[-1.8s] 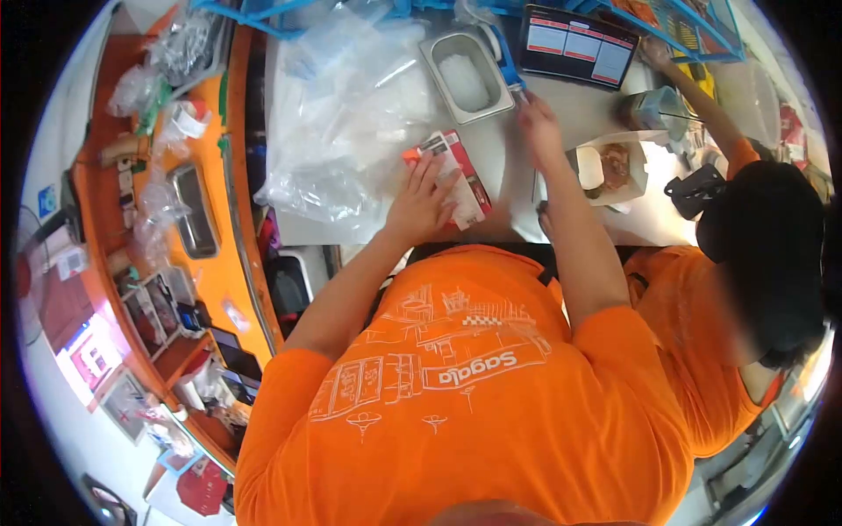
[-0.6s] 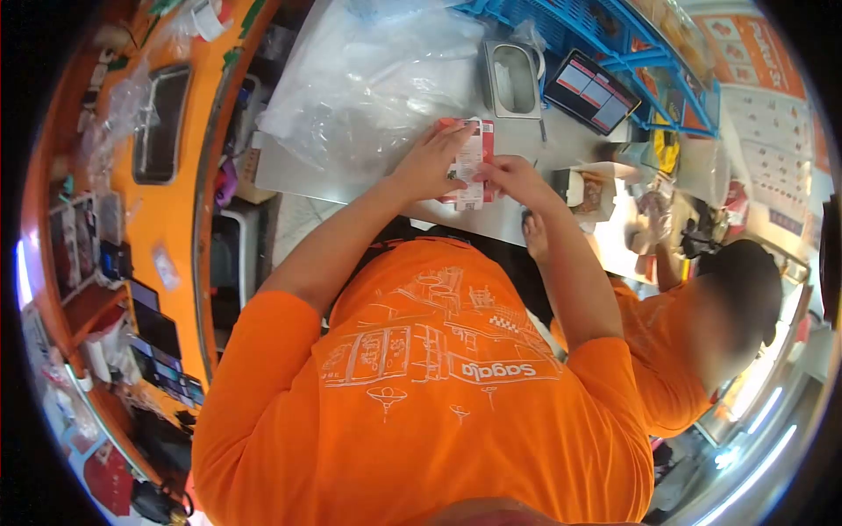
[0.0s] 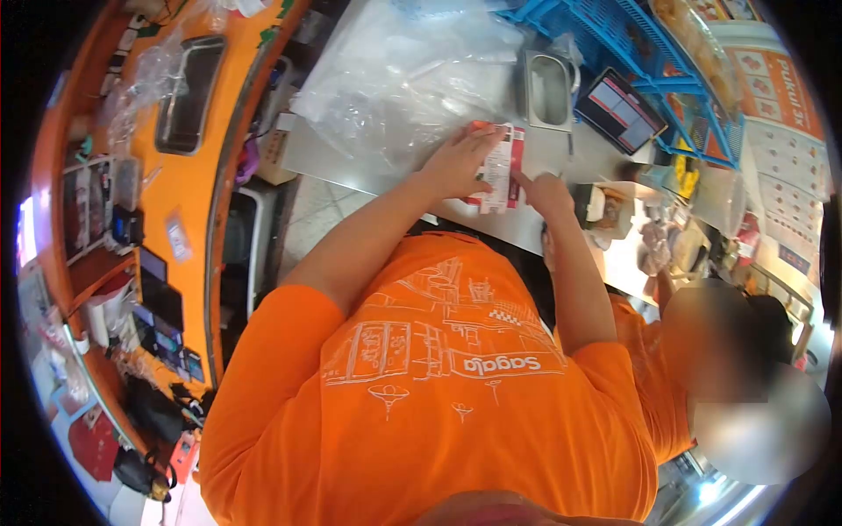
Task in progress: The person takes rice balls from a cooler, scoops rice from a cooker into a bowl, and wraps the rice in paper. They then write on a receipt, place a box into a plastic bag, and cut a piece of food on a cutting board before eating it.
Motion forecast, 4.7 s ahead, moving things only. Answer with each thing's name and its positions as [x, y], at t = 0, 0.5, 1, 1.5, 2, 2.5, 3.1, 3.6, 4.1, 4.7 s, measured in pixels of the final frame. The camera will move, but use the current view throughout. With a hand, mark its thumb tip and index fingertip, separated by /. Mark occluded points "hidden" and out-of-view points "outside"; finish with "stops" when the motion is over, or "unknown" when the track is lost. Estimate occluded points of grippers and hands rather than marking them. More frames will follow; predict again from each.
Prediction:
clear plastic carrier bag: hidden hidden [433, 77] [435, 74] [444, 69] [446, 66] outside [531, 0] [416, 42] [413, 136]
left hand: [487, 187]/[502, 132] [497, 189]/[515, 145] [431, 56]/[436, 45] [433, 75]/[430, 59] [436, 51]/[442, 30] [451, 38]/[445, 29] outside outside outside [366, 140]/[414, 95]
right hand: [515, 176]/[532, 190] [514, 200]/[529, 177] [583, 207]/[581, 197] [602, 358]/[559, 238] outside [504, 323]/[501, 314] [466, 333]/[460, 333] [495, 292]/[490, 289] [517, 290]/[511, 288] [447, 168]/[455, 172]

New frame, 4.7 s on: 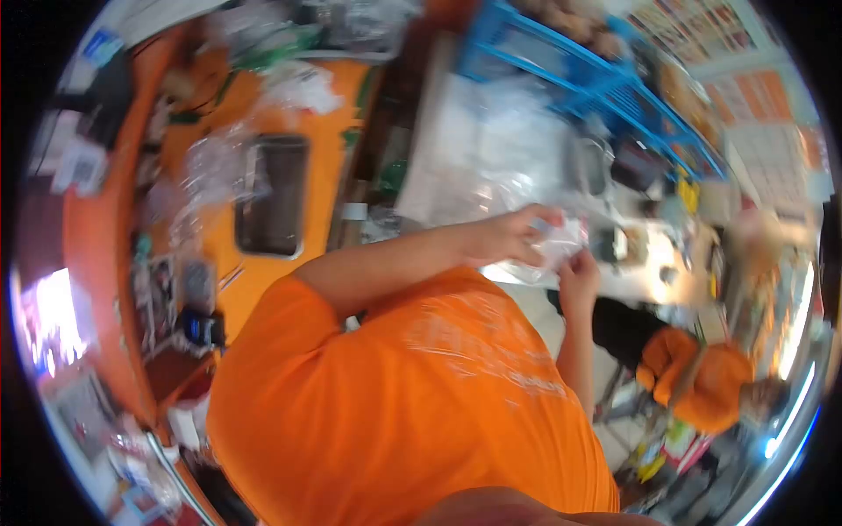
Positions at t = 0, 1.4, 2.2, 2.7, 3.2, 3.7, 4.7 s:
clear plastic carrier bag: [546, 246] [588, 269] [566, 253] [545, 172] [540, 190] [521, 180] [550, 267]
left hand: [540, 261]/[556, 224] [542, 271]/[556, 242] [459, 229]/[451, 219] [396, 201]/[408, 205] [477, 201]/[466, 221] [464, 200]/[458, 218] [512, 233]/[508, 249]
right hand: [559, 259]/[565, 262] [613, 300]/[625, 286] [619, 294]/[622, 283] [625, 279]/[625, 268] [596, 132]/[591, 121] [547, 80]/[550, 74] [550, 238]/[584, 224]

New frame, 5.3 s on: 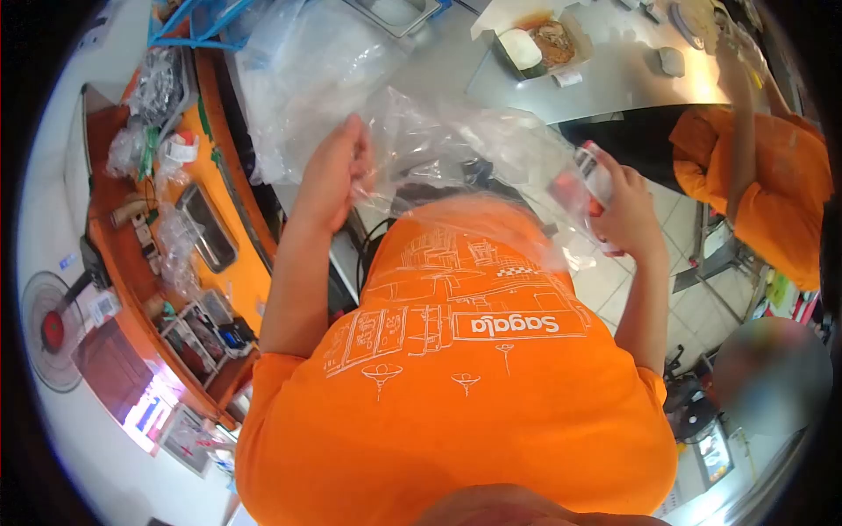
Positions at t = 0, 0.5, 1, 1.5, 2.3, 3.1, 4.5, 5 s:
red food box with receipt: [588, 188] [575, 58] [453, 129] [421, 150] [468, 155] [360, 372] [204, 165] [294, 143]
clear plastic carrier bag: [467, 171] [457, 148] [447, 128] [376, 156] [455, 143] [358, 340] [205, 176] [303, 158]
left hand: [352, 118]/[364, 145] [357, 118]/[363, 138] [370, 113]/[389, 130] [295, 154]/[294, 159] [444, 109]/[449, 108] [377, 153]/[467, 59] [205, 171]/[197, 147] [294, 170]/[293, 161]
right hand: [590, 215]/[604, 153] [540, 146]/outside [466, 158]/[424, 116] [467, 209]/[465, 186] [441, 116]/[434, 96] [364, 367]/[341, 343] [184, 182]/[162, 142] [394, 11]/[396, 14]

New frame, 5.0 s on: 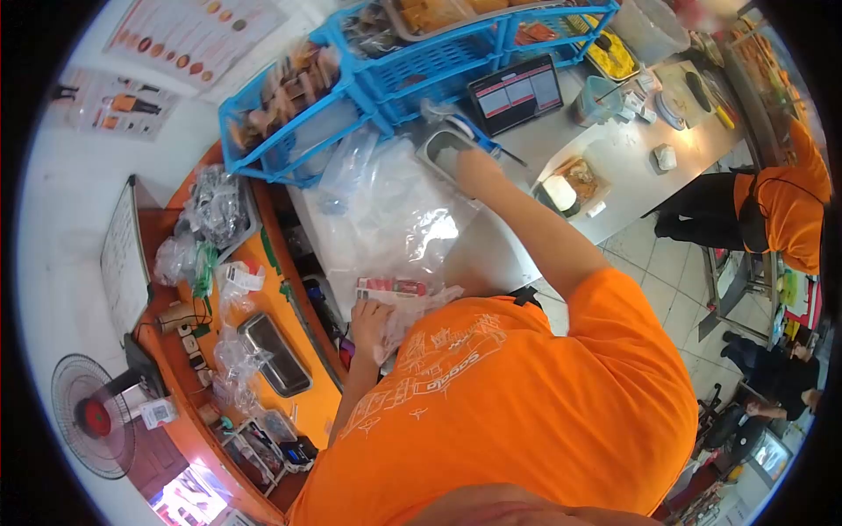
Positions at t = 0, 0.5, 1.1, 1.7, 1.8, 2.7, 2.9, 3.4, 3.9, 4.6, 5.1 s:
red food box with receipt: [392, 296] [393, 292] [414, 305] [415, 292] [406, 305] [404, 298] [407, 299] [404, 295] [396, 290] [409, 289] [408, 287]
clear plastic carrier bag: [401, 309] [396, 294] [416, 302] [415, 285] [410, 296] [404, 304] [412, 304] [408, 296] [405, 293] [413, 291] [412, 285]
left hand: [394, 319]/[393, 311] [395, 306]/[389, 300] [397, 303]/[394, 311] [399, 290]/[399, 290] [398, 310]/[398, 309] [400, 302]/[400, 296] [405, 305]/[402, 300] [413, 313]/[409, 304] [402, 306]/[400, 304] [398, 289]/[397, 286] [397, 292]/[398, 290]
right hand: [465, 175]/[463, 174] [439, 160]/[439, 159] [436, 299]/[433, 300] [405, 297]/[405, 298] [404, 297]/[403, 298] [400, 299]/[409, 331] [407, 298]/[413, 322] [404, 303]/[413, 301] [401, 287]/[406, 278] [405, 306]/[407, 299] [408, 310]/[408, 302]

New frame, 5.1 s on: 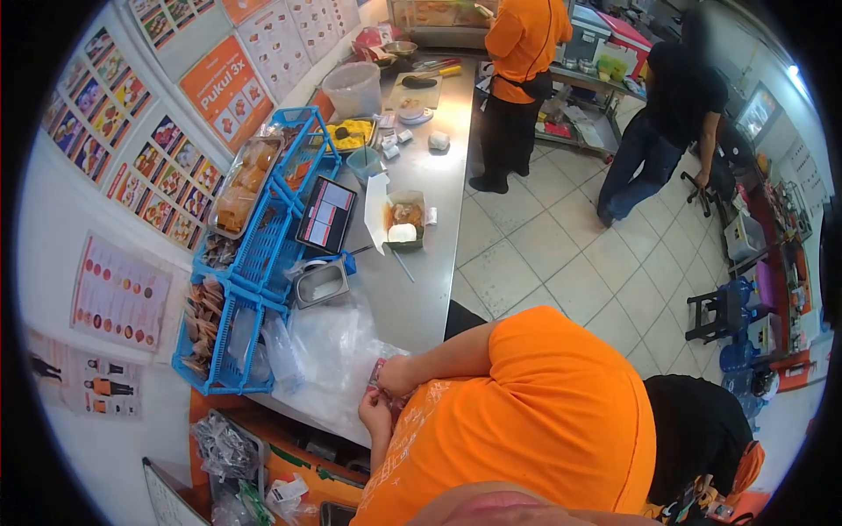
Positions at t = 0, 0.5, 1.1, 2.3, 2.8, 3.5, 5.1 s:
clear plastic carrier bag: [383, 377] [383, 379] [383, 377] [386, 380] [383, 384] [361, 447] hidden
left hand: [381, 393]/[381, 392] [381, 392]/[382, 392] [376, 393]/[376, 392] [380, 394]/[380, 392] [368, 397]/[369, 398] [371, 437]/[349, 434] [411, 109]/[402, 104]
right hand: [395, 393]/[393, 390] [396, 393]/[391, 391] [393, 392]/[385, 391] [390, 391]/[379, 389] [395, 394]/[385, 394] [360, 444]/[336, 440] [438, 79]/[434, 75]

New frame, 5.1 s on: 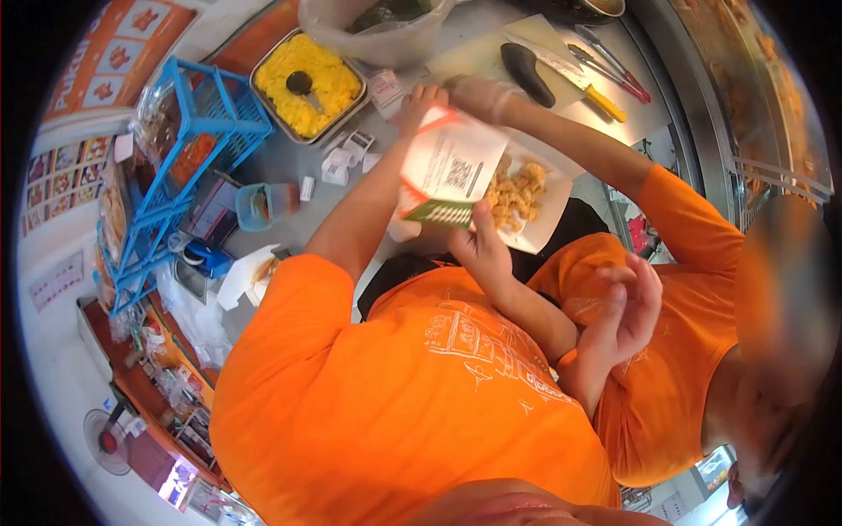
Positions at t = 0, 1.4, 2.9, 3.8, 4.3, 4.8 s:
left hand: [448, 122]/[444, 98] [373, 319]/[378, 300] [436, 480]/[431, 454] [482, 500]/[462, 497] [487, 477]/[469, 472] outside
right hand: [482, 194]/[476, 190] [460, 395]/[449, 398] [727, 413]/[733, 382] [702, 407]/[696, 386] [705, 363]/[697, 346] [675, 415]/[672, 399]

